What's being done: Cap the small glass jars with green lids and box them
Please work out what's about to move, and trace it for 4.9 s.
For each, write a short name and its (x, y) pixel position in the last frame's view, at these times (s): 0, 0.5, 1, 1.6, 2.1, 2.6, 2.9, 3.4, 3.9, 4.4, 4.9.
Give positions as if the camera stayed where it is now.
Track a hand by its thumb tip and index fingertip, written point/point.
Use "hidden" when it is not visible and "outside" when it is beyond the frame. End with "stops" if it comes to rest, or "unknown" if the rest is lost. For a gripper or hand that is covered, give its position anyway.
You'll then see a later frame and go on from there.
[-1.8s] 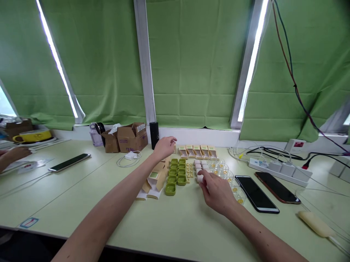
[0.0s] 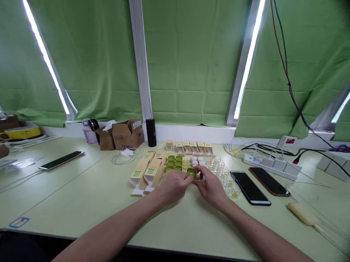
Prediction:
green square lid: (191, 172) (194, 170) (193, 171) (192, 169) (192, 173) (194, 170) (194, 170) (193, 174) (181, 160) stops
left hand: (172, 182)/(176, 184) (176, 177)/(178, 164) (175, 176)/(178, 166) (177, 171)/(177, 166) (178, 167)/(178, 176) (179, 171)/(180, 172) (179, 172)/(179, 169) (179, 180)/(183, 167) (171, 164)/(169, 154) stops
right hand: (183, 180)/(182, 170) (185, 176)/(183, 166) (184, 178)/(183, 166) (187, 177)/(184, 165) (187, 178)/(181, 168) (184, 177)/(183, 166) (183, 176)/(183, 167) (184, 176)/(180, 171) (182, 178)/(179, 179) (174, 179)/(174, 179) (181, 178)/(178, 181)

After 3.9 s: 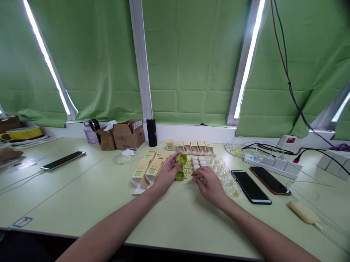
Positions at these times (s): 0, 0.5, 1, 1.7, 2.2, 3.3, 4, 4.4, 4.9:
green square lid: (182, 159) (181, 159) (182, 160) (186, 163) (188, 165) (192, 170) (191, 171) (191, 172) (191, 169)
tiny yellow peg: hidden hidden (190, 177) (200, 163) (201, 163) (195, 169) hidden hidden hidden
left hand: (172, 163)/(170, 154) (171, 163)/(170, 154) (172, 164)/(170, 154) (176, 167)/(174, 157) (179, 170)/(175, 159) (182, 177)/(179, 164) (182, 179)/(181, 166) (183, 179)/(181, 167) (179, 175)/(178, 164)
right hand: (183, 177)/(180, 178) (175, 178)/(174, 178) (182, 178)/(179, 180) (190, 165)/(188, 162) (190, 165)/(190, 162) (187, 172)/(181, 170) (186, 172)/(183, 174) (185, 172)/(182, 175) (186, 177)/(182, 163)

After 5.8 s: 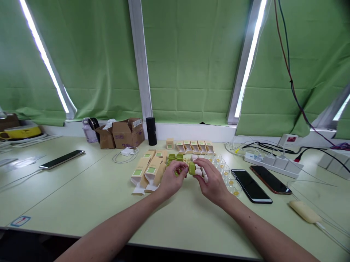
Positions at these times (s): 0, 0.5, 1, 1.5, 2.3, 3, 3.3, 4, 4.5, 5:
left hand: (177, 169)/(176, 170) (177, 169)/(175, 172) (177, 169)/(175, 172) (177, 169)/(175, 172) (177, 168)/(174, 171) (175, 167)/(173, 170) (173, 166)/(173, 160) (178, 173)/(180, 162) stops

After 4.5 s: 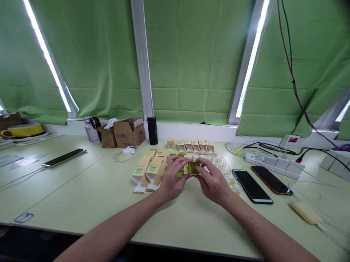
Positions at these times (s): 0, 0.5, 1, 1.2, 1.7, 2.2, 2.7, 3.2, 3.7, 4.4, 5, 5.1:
green square lid: (194, 168) (193, 167) (193, 167) (193, 167) (193, 166) (192, 168) (195, 167) (191, 165) (186, 160) (186, 160) (188, 162) (188, 162)
pale pink rounded insert: hidden hidden hidden hidden hidden hidden hidden (208, 179) (208, 177) (203, 166) (204, 162) (205, 162)
left hand: (178, 173)/(181, 162) (178, 173)/(180, 162) (178, 173)/(180, 162) (178, 173)/(180, 162) (178, 170)/(179, 160) (177, 165)/(178, 177) (177, 171)/(174, 159) (181, 173)/(179, 160) (176, 164)/(175, 158) (175, 163)/(174, 158) (176, 164)/(178, 164) (176, 164)/(178, 164)
right hand: (186, 175)/(180, 168) (187, 174)/(180, 169) (186, 174)/(179, 171) (186, 174)/(179, 170) (187, 174)/(182, 161) (187, 174)/(179, 164) (186, 171)/(183, 161) (190, 165)/(186, 161) (198, 178)/(195, 173) (191, 166)/(189, 164) (193, 165)/(192, 158) (192, 165)/(191, 159)

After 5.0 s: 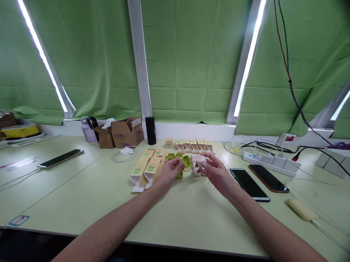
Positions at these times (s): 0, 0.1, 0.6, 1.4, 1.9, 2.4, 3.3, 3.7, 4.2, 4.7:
green square lid: (186, 162) (186, 162) (187, 163) (187, 165) (189, 167) (190, 168) (188, 162) (188, 166) stops
pale pink rounded insert: (201, 161) (202, 161) (200, 162) (195, 166) (195, 168) (195, 168) (191, 166) (192, 170) stops
left hand: (174, 164)/(176, 163) (174, 164)/(176, 164) (175, 165)/(176, 160) (179, 168)/(175, 161) (181, 171)/(176, 163) (181, 173)/(176, 166) (178, 169)/(178, 157) (180, 171)/(181, 159) (180, 170)/(180, 161) (180, 170)/(178, 161)
right hand: (191, 164)/(189, 157) (190, 164)/(189, 158) (187, 164)/(186, 159) (182, 169)/(182, 166) (181, 169)/(180, 169) (181, 168)/(179, 164) (181, 172)/(182, 164) (183, 174)/(176, 165) stops

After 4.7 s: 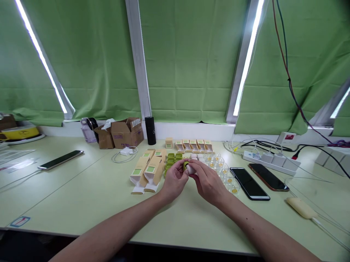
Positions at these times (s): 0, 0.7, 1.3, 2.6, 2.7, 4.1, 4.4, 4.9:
green square lid: (186, 166) (187, 167) (186, 166) (192, 165) (192, 166) (181, 157) stops
pale pink rounded insert: (190, 169) (188, 169) (188, 169) hidden hidden (184, 158) stops
small clear jar with yellow spot: (234, 188) (234, 188) (234, 188) (234, 188) (234, 188) (234, 188) (232, 188) (218, 174)
left hand: (180, 170)/(178, 161) (183, 172)/(181, 161) (182, 171)/(181, 161) (176, 172)/(177, 158) (177, 174)/(181, 160) (168, 157)/(170, 166) stops
right hand: (181, 173)/(174, 163) (181, 174)/(175, 164) (181, 173)/(175, 165) (186, 161)/(184, 167) (185, 162)/(182, 168) (210, 173)/(208, 170) (223, 187)/(219, 183) (209, 174)/(211, 176)

